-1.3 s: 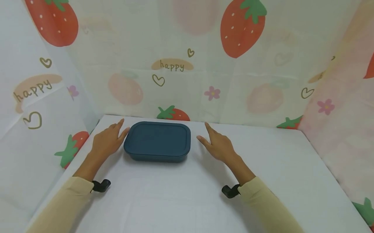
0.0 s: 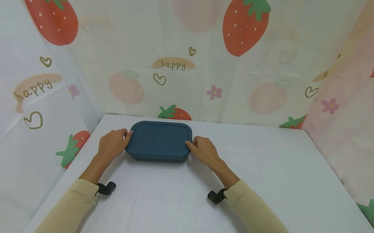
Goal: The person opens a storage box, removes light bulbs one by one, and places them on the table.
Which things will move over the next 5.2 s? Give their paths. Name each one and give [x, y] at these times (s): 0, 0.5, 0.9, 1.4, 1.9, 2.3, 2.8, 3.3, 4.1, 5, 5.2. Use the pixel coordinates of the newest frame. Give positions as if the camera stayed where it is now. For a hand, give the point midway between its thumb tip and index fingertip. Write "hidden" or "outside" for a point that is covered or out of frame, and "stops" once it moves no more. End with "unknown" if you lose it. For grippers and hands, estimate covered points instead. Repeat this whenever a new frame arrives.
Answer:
dark blue box lid: [160, 138] [159, 138] [159, 137] [161, 140] [166, 148] [171, 154] [177, 164] [181, 174] [180, 185] [180, 192] [181, 191]
left hand: [131, 134] [130, 134] [129, 132] [130, 136] [133, 147] [137, 152] [142, 159] [146, 166] [144, 172] [147, 182] [146, 183]
right hand: [188, 144] [187, 145] [188, 145] [191, 146] [197, 153] [203, 159] [209, 169] [213, 180] [213, 191] [212, 198] [213, 197]

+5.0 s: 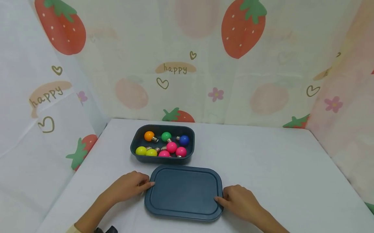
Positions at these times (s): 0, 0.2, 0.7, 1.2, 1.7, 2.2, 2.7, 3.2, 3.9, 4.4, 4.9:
left hand: [152, 182] [151, 183] [152, 186] [152, 186] [144, 167] [137, 140] [138, 129] [140, 131] stops
right hand: [216, 197] [216, 197] [216, 197] [216, 197] [215, 193] [208, 181] [192, 169] [179, 156] [161, 145] [150, 143] [145, 144]

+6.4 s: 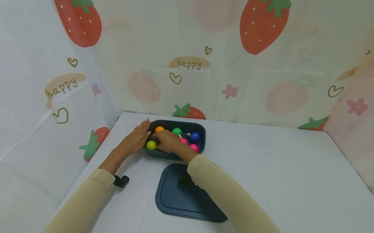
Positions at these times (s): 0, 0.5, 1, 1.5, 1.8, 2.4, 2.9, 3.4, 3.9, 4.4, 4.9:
yellow light bulb: [151, 145] [152, 144] [161, 137] [176, 131] [184, 133] [203, 131] [216, 130] [222, 136] [222, 138] stops
right hand: [152, 142] [153, 140] [162, 134] [176, 130] [184, 132] [201, 130] [212, 130] [218, 135] [219, 138] stops

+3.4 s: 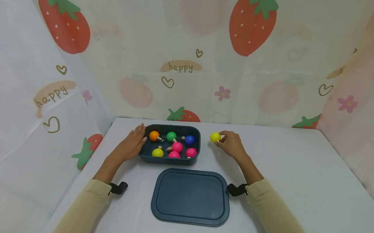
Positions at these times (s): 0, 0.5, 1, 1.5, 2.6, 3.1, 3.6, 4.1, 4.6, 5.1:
yellow light bulb: [158, 153] [158, 153] [158, 153] [158, 153] [158, 153] [158, 153] [158, 153] [158, 153] [158, 153] [148, 148]
right hand: [213, 137] [214, 140] [215, 140] [216, 141] [204, 135] [182, 140] [166, 141] [158, 141] [155, 147] [153, 150]

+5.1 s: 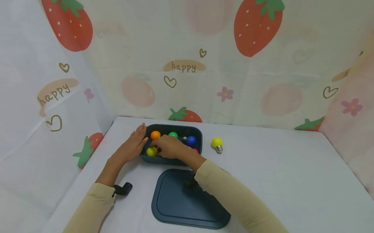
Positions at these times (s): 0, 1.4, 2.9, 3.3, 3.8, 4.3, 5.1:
yellow light bulb: [152, 151] [155, 150] [176, 145] [187, 145] [195, 140] [205, 136] [219, 132]
right hand: [154, 150] [157, 146] [178, 142] [186, 142] [195, 138] [203, 135] [216, 132]

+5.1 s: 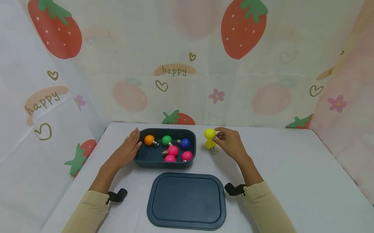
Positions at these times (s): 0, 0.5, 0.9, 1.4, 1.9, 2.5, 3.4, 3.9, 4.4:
yellow light bulb: [210, 133] [217, 136] [221, 138] [221, 141] stops
right hand: [209, 133] [216, 135] [220, 137] [220, 139] [220, 140] [222, 138] [196, 134] [173, 135] [160, 135]

